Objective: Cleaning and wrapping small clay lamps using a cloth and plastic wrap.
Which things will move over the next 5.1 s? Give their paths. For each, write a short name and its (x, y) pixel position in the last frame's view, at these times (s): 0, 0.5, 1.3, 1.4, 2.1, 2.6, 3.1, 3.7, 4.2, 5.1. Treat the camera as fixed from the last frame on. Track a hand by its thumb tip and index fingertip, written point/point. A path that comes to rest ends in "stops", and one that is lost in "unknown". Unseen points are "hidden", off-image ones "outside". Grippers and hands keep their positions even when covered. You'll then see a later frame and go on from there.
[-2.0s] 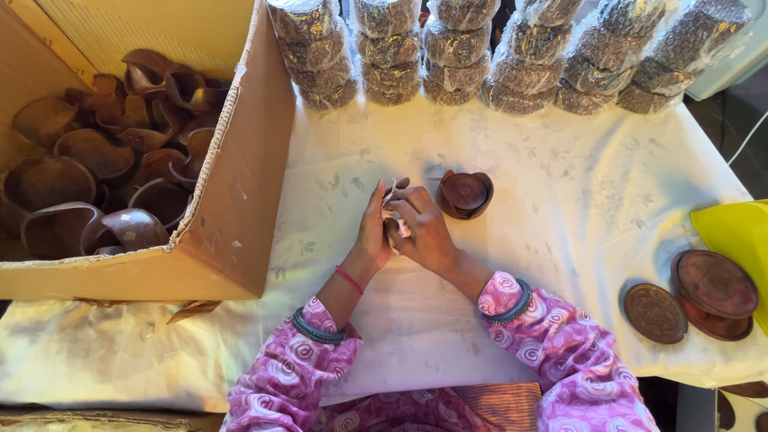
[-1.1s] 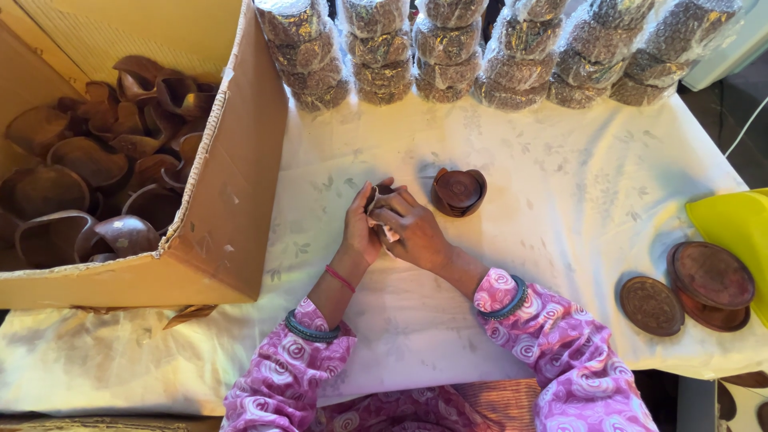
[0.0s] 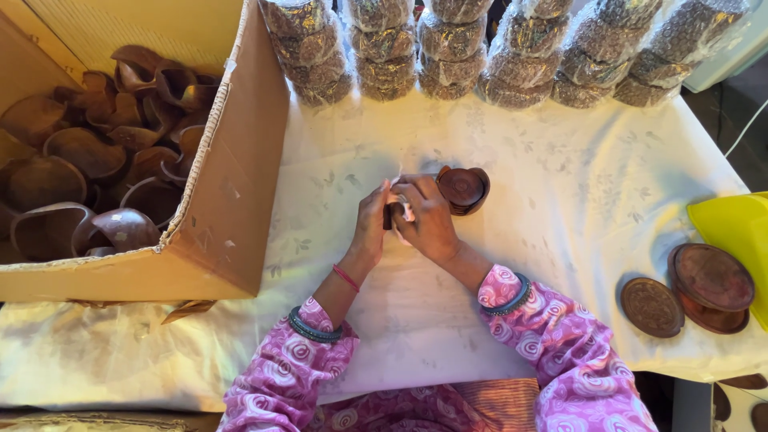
small round brown clay disc: (389, 215) (374, 196) (375, 198) (376, 197) (374, 201) (378, 204) (378, 203) (380, 205) (380, 204) (385, 210)
pink cloth: (402, 208) (390, 214) (395, 207) (396, 207) (393, 208) (383, 225) (385, 217) (392, 207) (387, 215) (398, 204)
left hand: (383, 181)/(403, 192) (352, 179)/(379, 171) (355, 174)/(378, 174) (355, 174)/(379, 176) (350, 181)/(371, 178) (361, 176)/(391, 183) (360, 178)/(391, 169) (366, 179)/(397, 171) (367, 179)/(396, 174) (374, 183)/(401, 175)
right hand: (395, 211)/(394, 191) (387, 224)/(383, 208) (389, 205)/(396, 185) (389, 205)/(396, 184) (392, 213)/(392, 192) (382, 234)/(374, 208) (387, 224)/(382, 200) (391, 212)/(389, 189) (383, 224)/(381, 199) (396, 207)/(395, 188)

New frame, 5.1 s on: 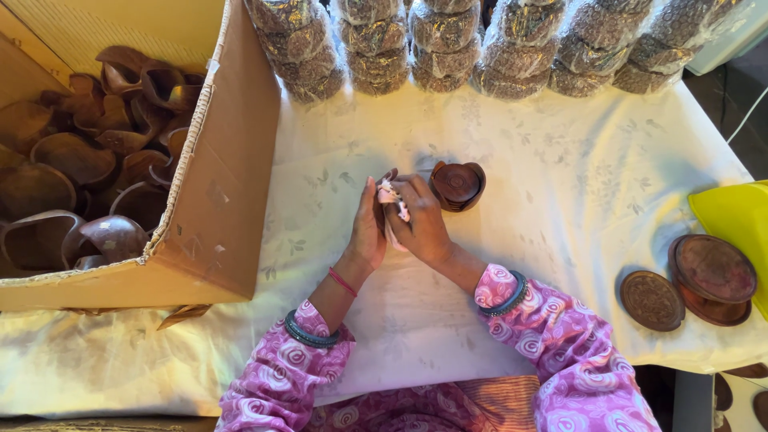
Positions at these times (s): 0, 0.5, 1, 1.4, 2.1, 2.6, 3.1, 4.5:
small round brown clay disc: (380, 208) (384, 203) (381, 208) (387, 211) (385, 195) (393, 175) (378, 189) (386, 193)
pink cloth: (392, 202) (401, 194) (391, 195) (390, 201) (405, 201) (412, 197) (405, 191) (402, 200)
left hand: (369, 180)/(396, 171) (362, 180)/(396, 166) (361, 179)/(397, 168) (372, 184)/(404, 177) (368, 180)/(381, 172) (386, 185)/(383, 176) (345, 171)/(379, 157) (362, 173)/(388, 160)
right hand: (390, 205)/(389, 185) (397, 194)/(398, 176) (390, 208)/(386, 183) (392, 211)/(383, 190) (404, 192)/(400, 177) (410, 187)/(413, 166) (402, 202)/(399, 178) (404, 209)/(393, 194)

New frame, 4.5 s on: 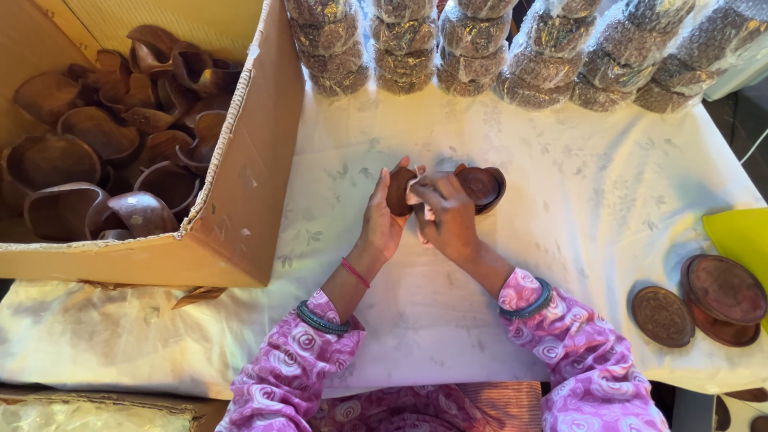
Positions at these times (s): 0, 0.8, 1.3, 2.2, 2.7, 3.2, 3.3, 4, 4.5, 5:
small round brown clay disc: (402, 191) (407, 198) (399, 190) (406, 203) (405, 196) (405, 202) (405, 200) (470, 183) (478, 190) (478, 190)
pink cloth: (419, 199) (418, 193) (397, 212) (421, 209) (408, 231) (422, 249) (432, 253) (472, 248) (469, 241) (558, 203)
left hand: (380, 169)/(405, 158) (396, 176)/(421, 168) (377, 169)/(407, 164) (398, 177)/(419, 174) (394, 176)/(419, 177) (386, 176)/(410, 179) (385, 177)/(406, 185) (463, 162)/(461, 158) (451, 170)/(456, 167) (449, 167)/(456, 171)
right hand: (419, 208)/(411, 192) (420, 199)/(417, 176) (404, 229)/(387, 206) (419, 208)/(414, 195) (405, 227)/(398, 206) (420, 245)/(411, 231) (433, 252)/(424, 234) (452, 255)/(445, 237) (452, 251)/(444, 234) (545, 190)/(549, 179)

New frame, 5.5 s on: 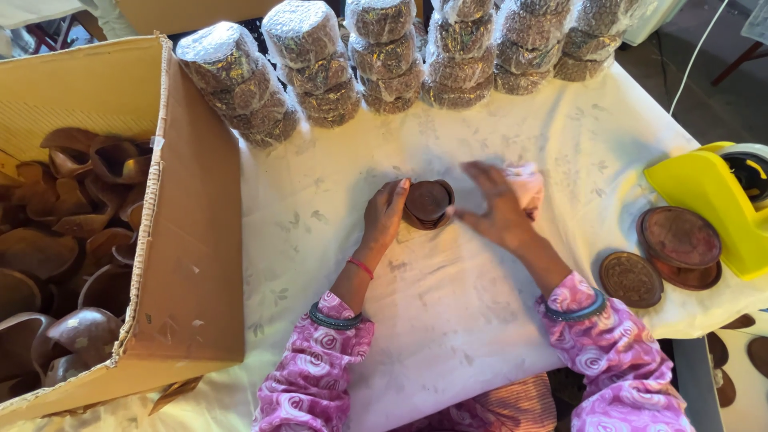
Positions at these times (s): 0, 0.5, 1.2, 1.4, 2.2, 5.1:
small round brown clay disc: (427, 199) (432, 188) (440, 190) stops
brown clay holder with stacked discs: (428, 204) (432, 192) (441, 194) stops
left hand: (403, 183)/(407, 182) (411, 187)/(409, 171) (404, 199)/(377, 174) (418, 233)/(389, 199) (435, 278)/(431, 252) outside
right hand: (453, 212)/(466, 165) (445, 220)/(450, 170) (478, 177)/(489, 160) (478, 177)/(490, 164) (476, 169)/(484, 166) (482, 174)/(484, 170)

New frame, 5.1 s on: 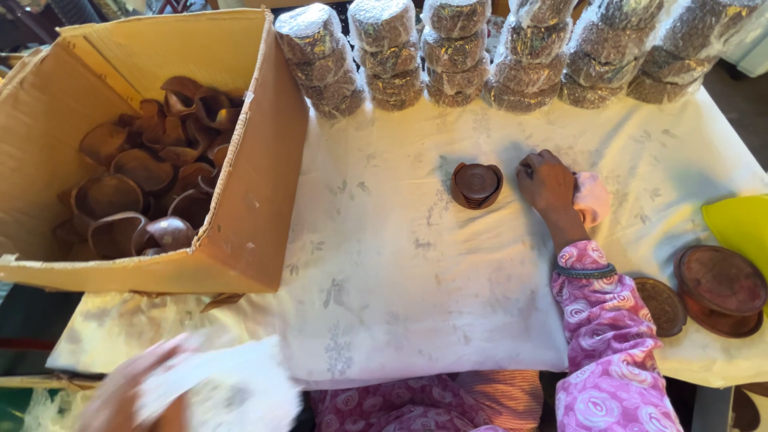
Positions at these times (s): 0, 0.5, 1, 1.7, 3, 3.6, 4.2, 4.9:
clear bubble wrap sheet: (226, 386) (414, 221) (411, 196) (434, 201) (439, 227) (435, 239) (431, 232) (448, 204)
left hand: (203, 421)/(202, 391) (400, 204)/(389, 195) (399, 202)/(401, 198) (402, 200)/(407, 198) (397, 206)/(406, 186) (414, 209)/(415, 201) (392, 194)/(397, 195) (390, 194)/(386, 177)
right hand: (519, 169)/(522, 166) (526, 153)/(528, 152) (416, 230)/(422, 199) (475, 195)/(471, 192) (463, 215)/(457, 192) (447, 219)/(443, 194) (463, 206)/(459, 186) (515, 167)/(522, 154)

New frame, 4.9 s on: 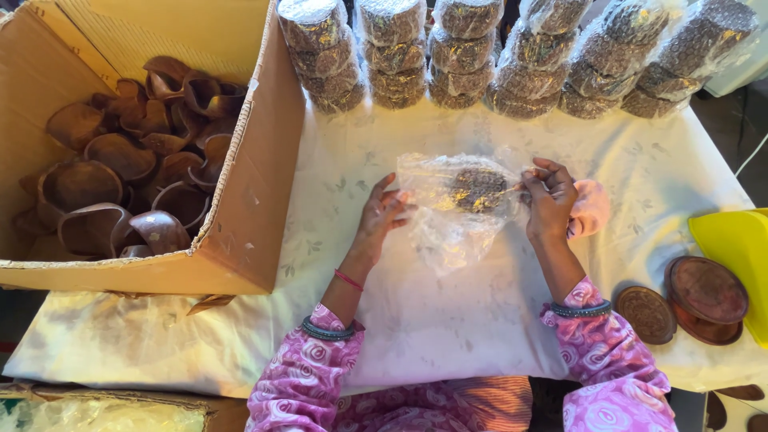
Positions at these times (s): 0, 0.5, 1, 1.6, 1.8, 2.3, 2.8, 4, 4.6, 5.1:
clear bubble wrap sheet: (457, 209) (458, 196) (470, 182) (468, 181) (467, 182) (467, 178) (466, 196) (473, 205) stops
left hand: (398, 195)/(392, 176) (419, 213)/(397, 172) (410, 211)/(416, 197) (424, 205)/(413, 173) (422, 194)/(399, 170) (446, 205)/(445, 210) (447, 232)/(447, 243) (481, 223)/(481, 164) (462, 226)/(450, 151) (455, 177)/(454, 147)
right hand: (527, 174)/(535, 161) (511, 186)/(522, 157) (522, 186)/(537, 149) (510, 190)/(524, 157) (510, 195)/(525, 160) (506, 194)/(523, 161) (509, 192)/(531, 162) (520, 184)/(535, 152) (465, 222)/(491, 161) (466, 227)/(493, 157)

